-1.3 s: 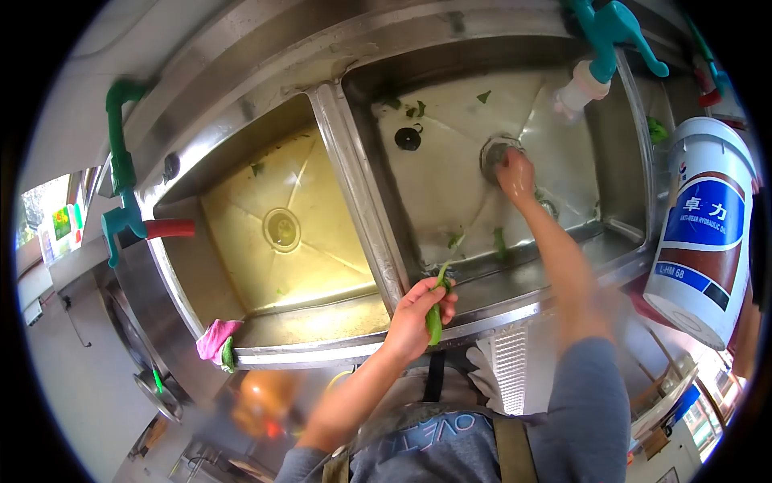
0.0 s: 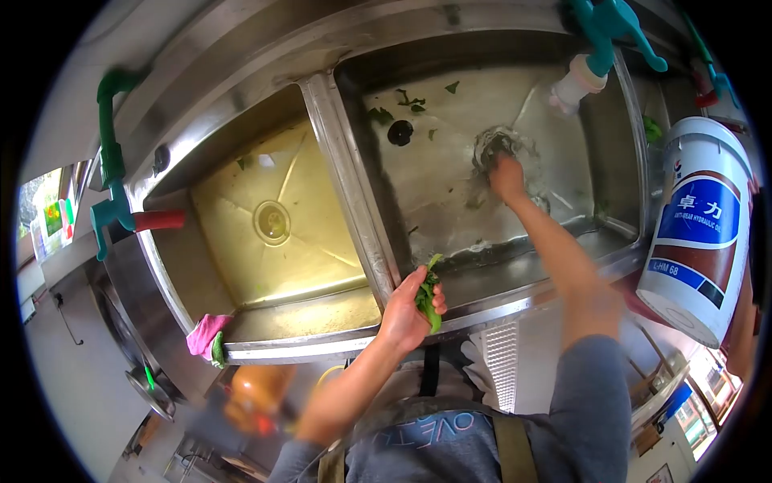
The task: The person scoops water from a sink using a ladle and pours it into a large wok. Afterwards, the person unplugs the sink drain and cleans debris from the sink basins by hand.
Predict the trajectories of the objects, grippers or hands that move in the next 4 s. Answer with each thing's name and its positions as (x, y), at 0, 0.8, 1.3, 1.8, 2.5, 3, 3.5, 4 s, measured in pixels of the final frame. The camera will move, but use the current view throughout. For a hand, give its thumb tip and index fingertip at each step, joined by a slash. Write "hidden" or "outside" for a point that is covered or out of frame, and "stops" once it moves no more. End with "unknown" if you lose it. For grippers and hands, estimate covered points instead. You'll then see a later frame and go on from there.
bunch of green vegetable scraps: (428, 296) (440, 287) (446, 278) (441, 292) (444, 305) (421, 294) (362, 396) (451, 475)
left hand: (420, 268)/(429, 279) (433, 260)/(442, 267) (436, 248)/(449, 256) (434, 264)/(443, 276) (437, 276)/(448, 289) (405, 273)/(425, 290) (354, 369)/(364, 389) (457, 460)/(453, 464)
right hand: (490, 166)/(496, 160) (490, 153)/(494, 151) (493, 212)/(492, 202) (502, 162)/(507, 162) (414, 114)/(416, 109) (416, 350)/(409, 339) (345, 420)/(348, 415) outside

